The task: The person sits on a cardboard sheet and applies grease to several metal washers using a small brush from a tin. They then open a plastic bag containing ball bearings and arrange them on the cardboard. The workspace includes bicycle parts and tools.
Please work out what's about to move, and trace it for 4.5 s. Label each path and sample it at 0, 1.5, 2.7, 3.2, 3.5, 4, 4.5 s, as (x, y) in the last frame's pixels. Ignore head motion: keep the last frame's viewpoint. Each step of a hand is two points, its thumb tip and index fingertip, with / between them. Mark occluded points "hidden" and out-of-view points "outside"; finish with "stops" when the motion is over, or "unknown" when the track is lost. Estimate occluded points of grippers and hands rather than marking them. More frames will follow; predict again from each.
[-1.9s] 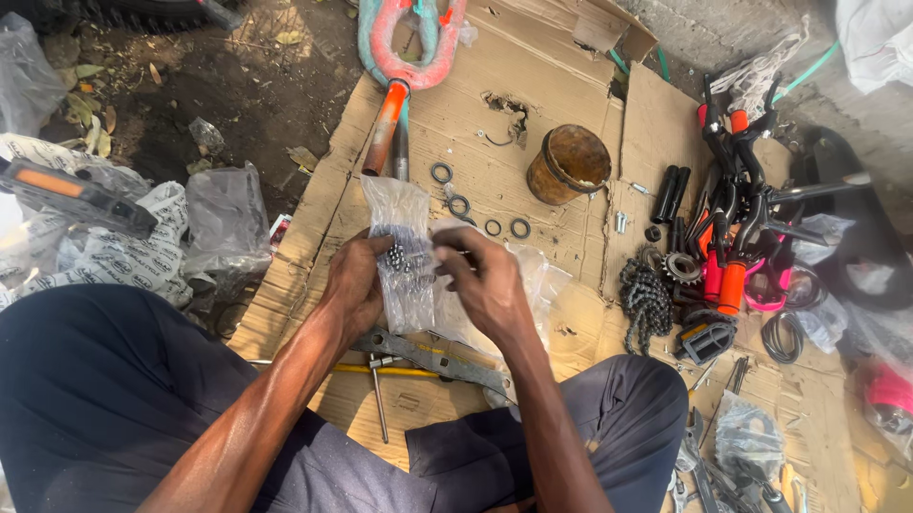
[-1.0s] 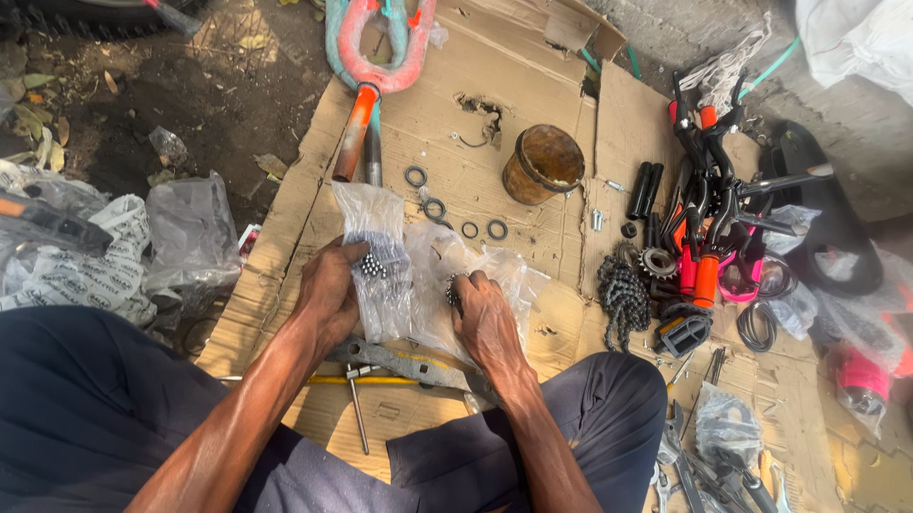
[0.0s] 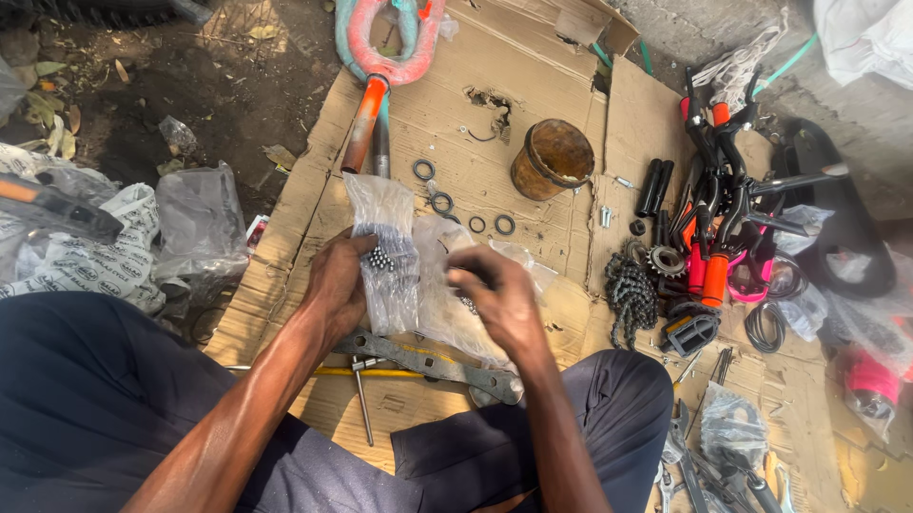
right hand: (451, 277)/(448, 267) (483, 291)/(482, 286) (471, 315)/(475, 286) (487, 295)/(484, 287) (492, 285)/(486, 281) (463, 259)/(451, 251) (460, 302)/(459, 283)

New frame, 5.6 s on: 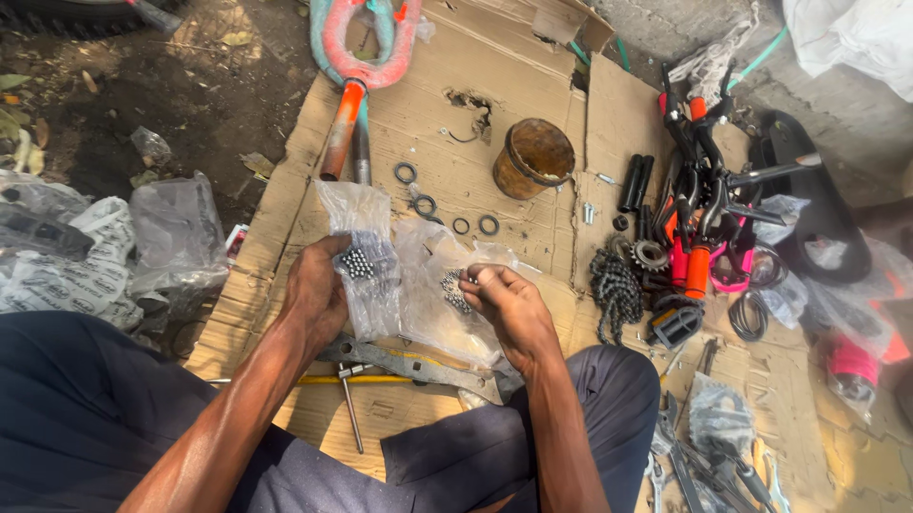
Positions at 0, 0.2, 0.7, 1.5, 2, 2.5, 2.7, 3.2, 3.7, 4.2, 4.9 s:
right hand: (482, 271)/(468, 272) (440, 273)/(433, 270) (491, 288)/(485, 272) (461, 300)/(458, 292) (483, 279)/(474, 275) (436, 267)/(434, 258) (477, 289)/(477, 274) (454, 301)/(454, 290) (480, 288)/(470, 279) (438, 280)/(428, 267) (466, 318)/(466, 289)

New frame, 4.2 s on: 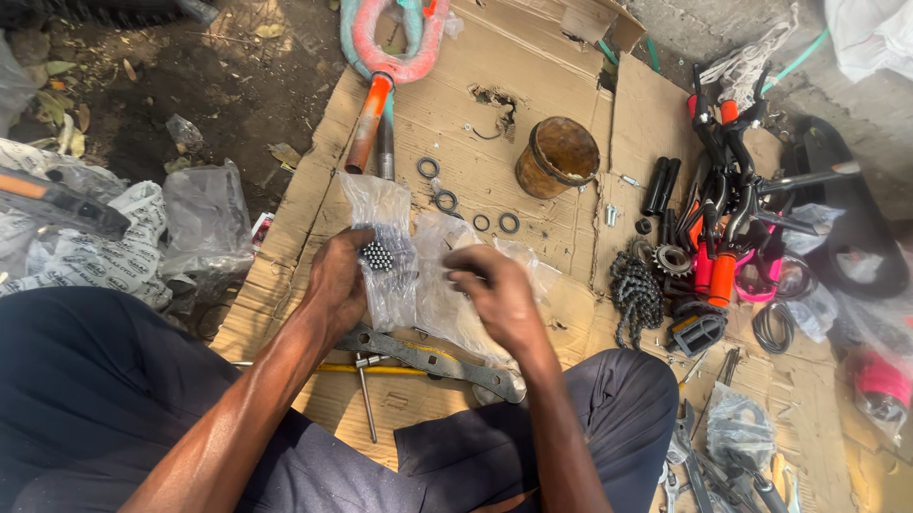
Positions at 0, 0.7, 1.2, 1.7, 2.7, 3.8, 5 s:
right hand: (456, 275)/(446, 263) (482, 315)/(482, 286) (491, 297)/(485, 285) (459, 272)/(459, 255) (478, 285)/(474, 281) (466, 304)/(467, 277) (449, 271)/(447, 261)

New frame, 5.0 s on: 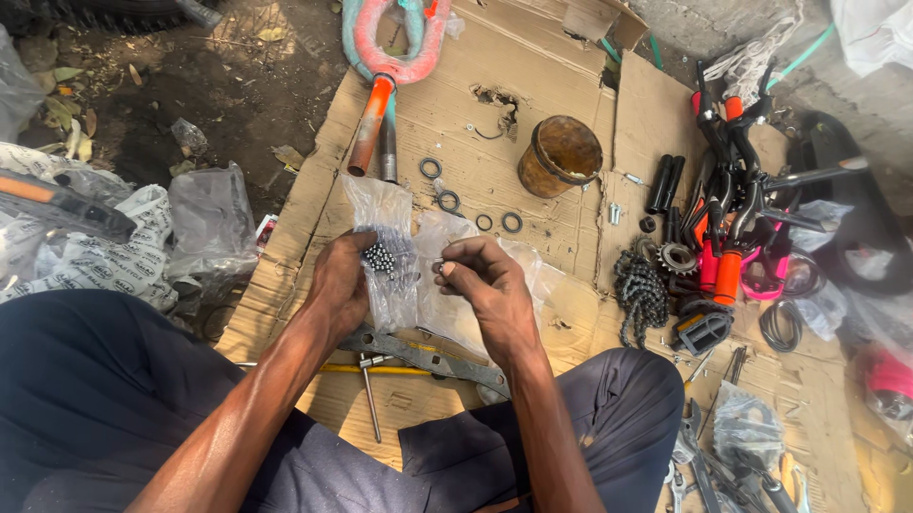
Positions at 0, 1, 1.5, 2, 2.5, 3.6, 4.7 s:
right hand: (452, 271)/(450, 261) (483, 270)/(481, 261) (485, 263)/(480, 256) (491, 302)/(488, 294) (471, 307)/(473, 296) (497, 302)/(497, 290) (481, 295)/(483, 287)

